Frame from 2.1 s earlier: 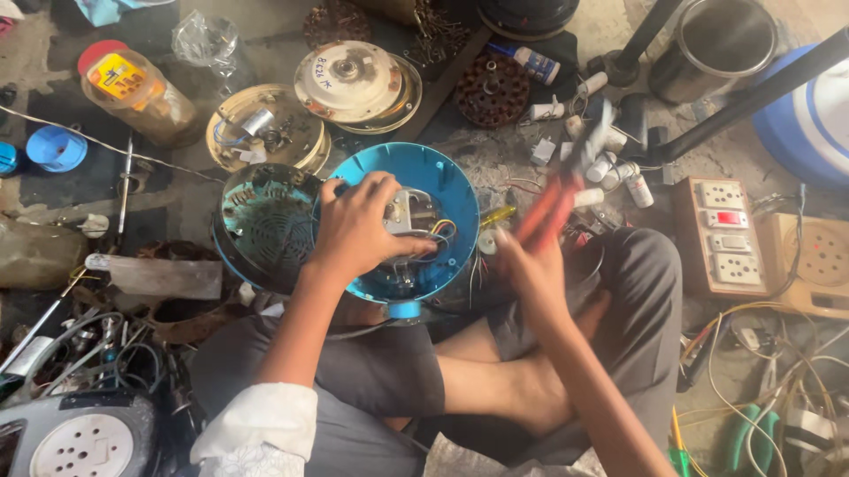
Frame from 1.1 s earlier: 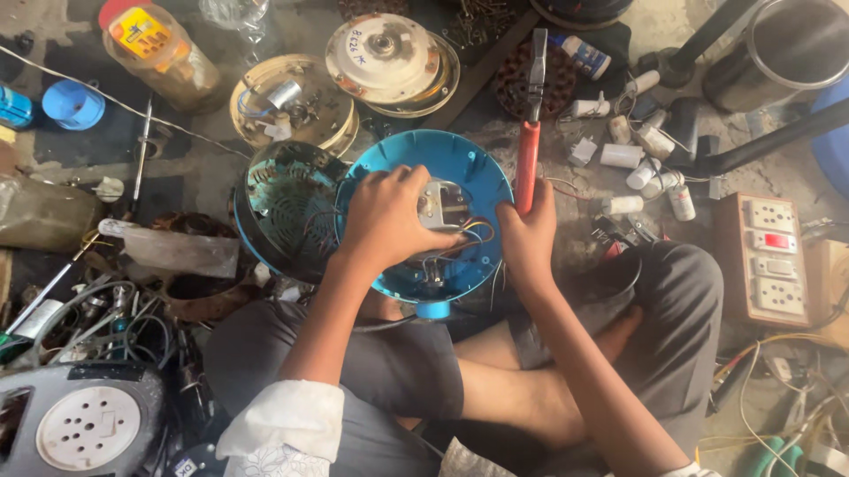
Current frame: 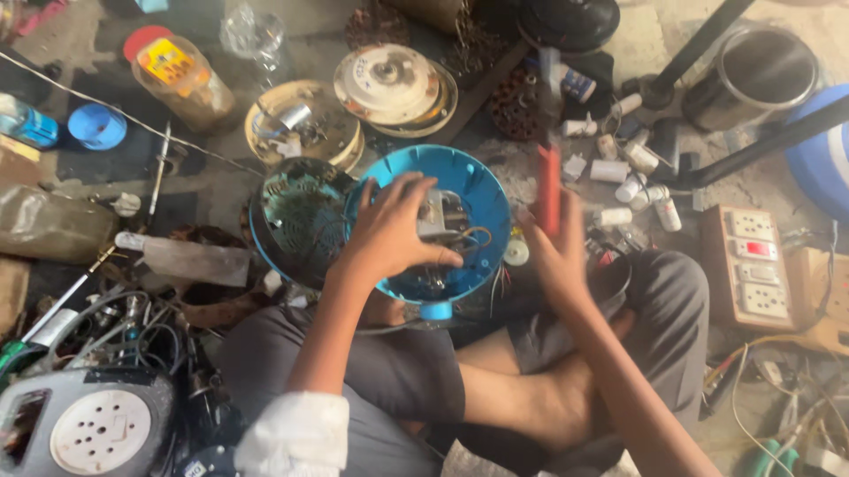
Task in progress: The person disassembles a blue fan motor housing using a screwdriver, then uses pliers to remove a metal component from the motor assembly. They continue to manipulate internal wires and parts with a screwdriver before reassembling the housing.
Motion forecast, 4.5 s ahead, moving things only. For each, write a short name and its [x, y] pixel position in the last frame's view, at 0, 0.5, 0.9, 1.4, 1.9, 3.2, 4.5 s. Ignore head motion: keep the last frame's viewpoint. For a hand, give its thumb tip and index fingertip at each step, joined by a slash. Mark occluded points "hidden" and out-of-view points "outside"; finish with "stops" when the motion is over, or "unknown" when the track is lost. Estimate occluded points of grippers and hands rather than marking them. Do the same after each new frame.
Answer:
blue fan motor housing: [430, 225] [427, 210] [433, 207] [427, 208] [425, 207] [440, 217] [433, 223]
red-handled pliers: [549, 156] [462, 283] [439, 279] [437, 272] [447, 258] [486, 253] [448, 281]
left hand: [457, 258]/[429, 180] [420, 235]/[396, 192] [419, 237]/[396, 183] [419, 233]/[401, 181] [416, 236]/[392, 184] [431, 250]/[412, 193] [417, 253]/[424, 195]
right hand: [523, 213]/[546, 186] [477, 326]/[444, 272] [448, 320]/[414, 273] [456, 294]/[415, 275] [478, 290]/[427, 277] [545, 271]/[488, 292] [476, 326]/[426, 311]

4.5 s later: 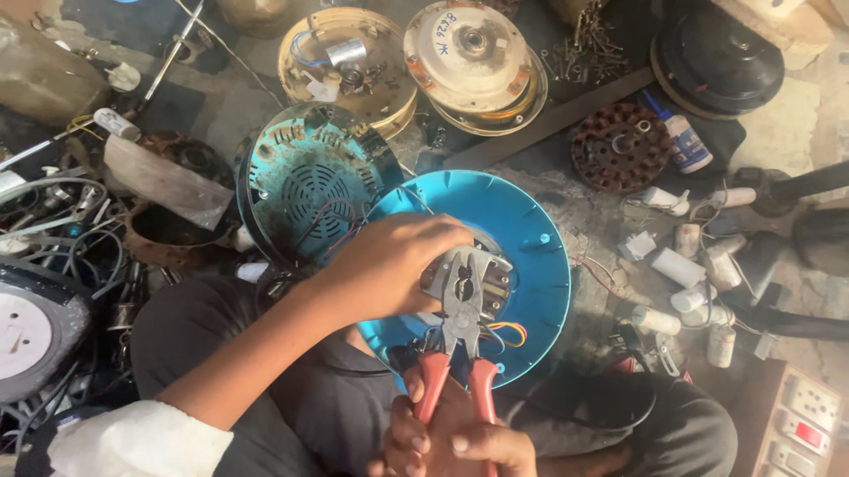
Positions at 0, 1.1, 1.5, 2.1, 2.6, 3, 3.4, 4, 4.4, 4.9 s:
blue fan motor housing: [466, 278] [480, 272] [493, 302] [464, 366] [441, 374] [442, 312] [431, 330] [418, 312] [459, 357] [485, 360]
red-handled pliers: [456, 368] [519, 371] [498, 399] [478, 456] [465, 463] [468, 369] [478, 386] [481, 355] [562, 361] [555, 287]
left hand: [431, 304]/[470, 242] [498, 311]/[484, 248] [431, 340]/[418, 284] outside outside outside/[575, 473] [390, 424]/[372, 366] [396, 359]/[356, 292] [376, 340]/[369, 276] [404, 364]/[387, 297]
right hand: [469, 453]/[414, 389] [544, 444]/[477, 417] [531, 456]/[465, 408] outside/[440, 445] outside/[423, 456] [430, 441]/[519, 410] [463, 434]/[521, 406] [485, 447]/[540, 375] [570, 401]/[583, 340] [603, 294]/[536, 238]

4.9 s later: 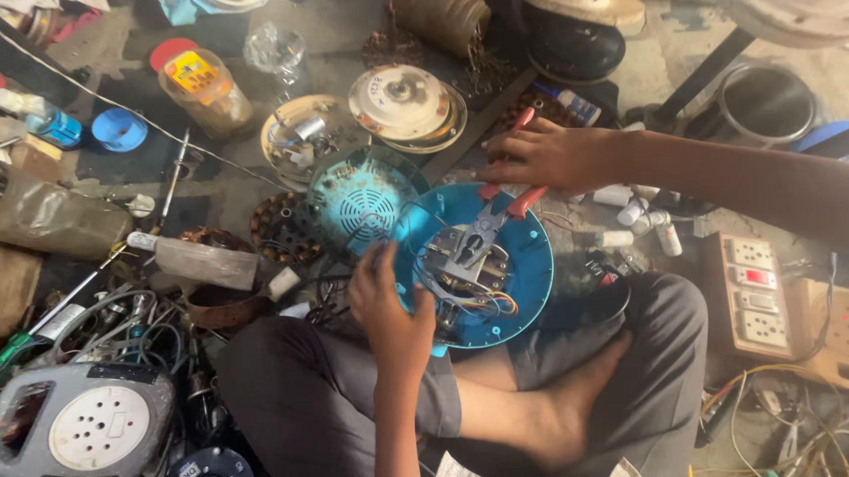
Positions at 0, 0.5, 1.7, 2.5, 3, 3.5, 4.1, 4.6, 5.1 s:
blue fan motor housing: [472, 265] [470, 254] [483, 265] [476, 249] [465, 257] [463, 255] [453, 250] stops
red-handled pliers: [501, 205] [606, 216] [614, 454] stops
yellow-handled screwdriver: hidden hidden [567, 227] [600, 161] [510, 188] [495, 189] [469, 224] [454, 216] [462, 216]
left hand: [421, 287]/[393, 242] [474, 252]/[466, 239] [473, 259]/[470, 246] [478, 241]/[467, 229] [473, 249]/[464, 235] [472, 247]/[464, 235] [473, 241]/[457, 228] stops
right hand: [533, 198]/[475, 176] [600, 228]/[586, 179] [757, 403]/[756, 391] [595, 170]/[632, 124] [513, 196]/[535, 134] [499, 198]/[506, 143] [498, 170]/[484, 213] [482, 157]/[492, 195] [484, 137]/[478, 192]

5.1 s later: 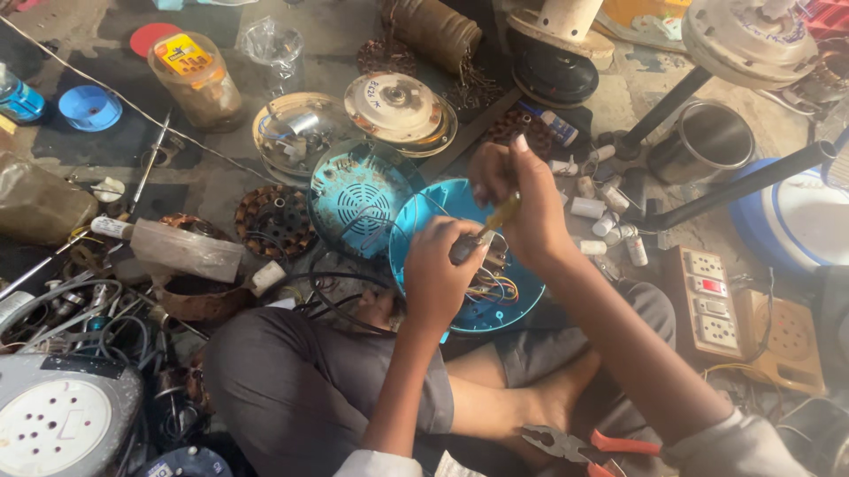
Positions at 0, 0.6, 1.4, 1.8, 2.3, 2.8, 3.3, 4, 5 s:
yellow-handled screwdriver: [501, 215] [501, 203] [499, 213] [486, 212] [494, 206] [496, 210] [494, 214] [498, 206] [579, 195]
left hand: [485, 247]/[475, 232] [487, 242]/[477, 230] [482, 240]/[476, 231] [484, 239]/[474, 227] [487, 240]/[474, 231] [494, 247]/[471, 228] [491, 245]/[476, 226] [477, 251]/[463, 214] [496, 245]/[489, 223]
right hand: [529, 140]/[510, 194] [573, 132]/[534, 159] [507, 222]/[498, 192] [497, 224]/[462, 185] [505, 220]/[476, 168] [506, 218]/[501, 178] [506, 217]/[487, 179] [505, 221]/[490, 187] [619, 212]/[604, 196]

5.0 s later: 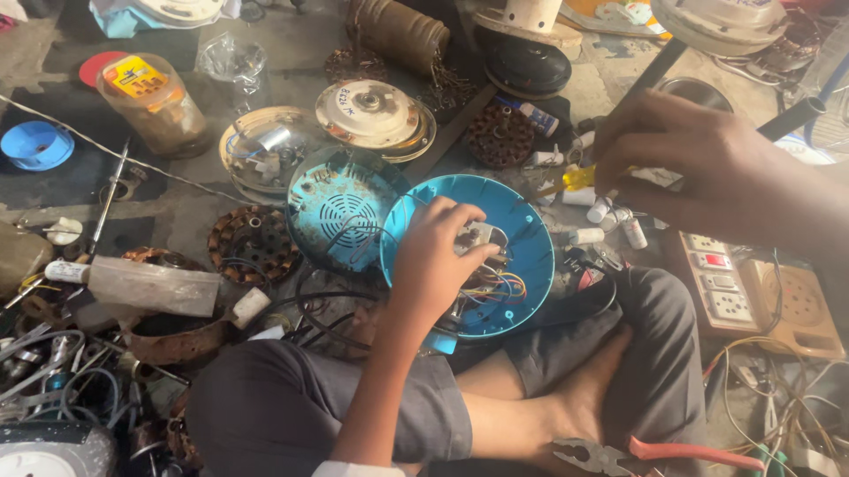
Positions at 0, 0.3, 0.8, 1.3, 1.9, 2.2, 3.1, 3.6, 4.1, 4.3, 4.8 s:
blue fan motor housing: [467, 256] [471, 252] [472, 255] [471, 245] [481, 245] [483, 240] [478, 236] [475, 245] [474, 239] [467, 243] [466, 234]
yellow-handled screwdriver: [574, 180] [588, 195] [595, 220] [588, 228] [606, 226] [589, 256] hidden hidden hidden hidden hidden
small metal motor part: hidden hidden hidden hidden hidden [475, 222] [475, 215] [477, 225] [534, 205] [548, 229] [558, 252]
left hand: [489, 246]/[478, 224] [479, 232]/[477, 226] [495, 232]/[471, 226] [475, 221]/[453, 219] [477, 231]/[468, 221] [475, 233]/[469, 219] [439, 227]/[422, 190] [439, 228]/[423, 198] [452, 231]/[443, 209] [488, 248]/[481, 219] [561, 267]/[552, 236]
right hand: [617, 193]/[599, 178] [631, 209]/[615, 195] [630, 232]/[615, 216] [619, 241]/[610, 230] [632, 241]/[631, 233] [601, 268]/[599, 258] [494, 236]/[471, 209] [485, 244]/[463, 198] [548, 219]/[557, 172] [562, 245]/[576, 198] [563, 262]/[572, 229]

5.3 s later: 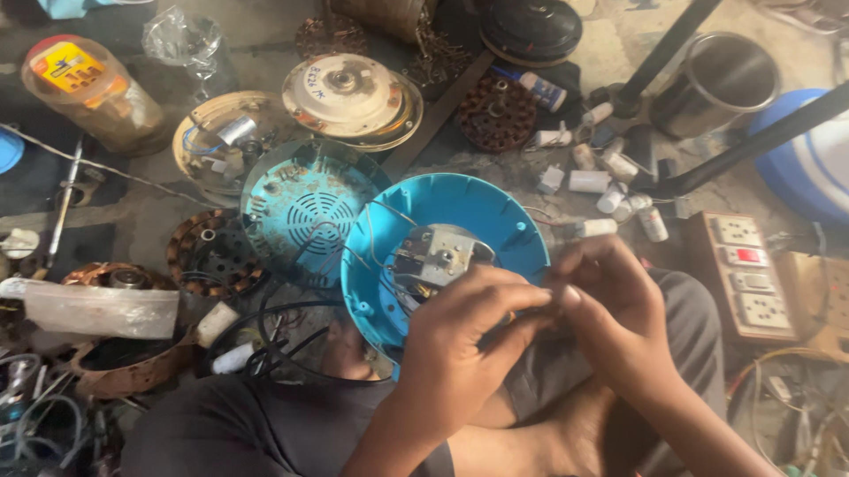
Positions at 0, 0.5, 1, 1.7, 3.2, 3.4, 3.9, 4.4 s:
blue fan motor housing: [444, 270] [437, 245] [470, 285] [454, 285] [463, 304] [463, 304] [459, 305] [473, 313]
left hand: [542, 322]/[542, 294] [427, 275]/[398, 238] [474, 307]/[436, 271] [471, 309]/[432, 280] [487, 323]/[441, 288] [486, 320]/[440, 286] [486, 320]/[441, 288] [398, 277]/[376, 227]
right hand: [562, 296]/[565, 275] [566, 234]/[563, 220] [581, 231]/[559, 227] [530, 250]/[527, 218] [540, 270]/[537, 235] [537, 270]/[534, 234] [538, 270]/[535, 234] [547, 271]/[538, 234]

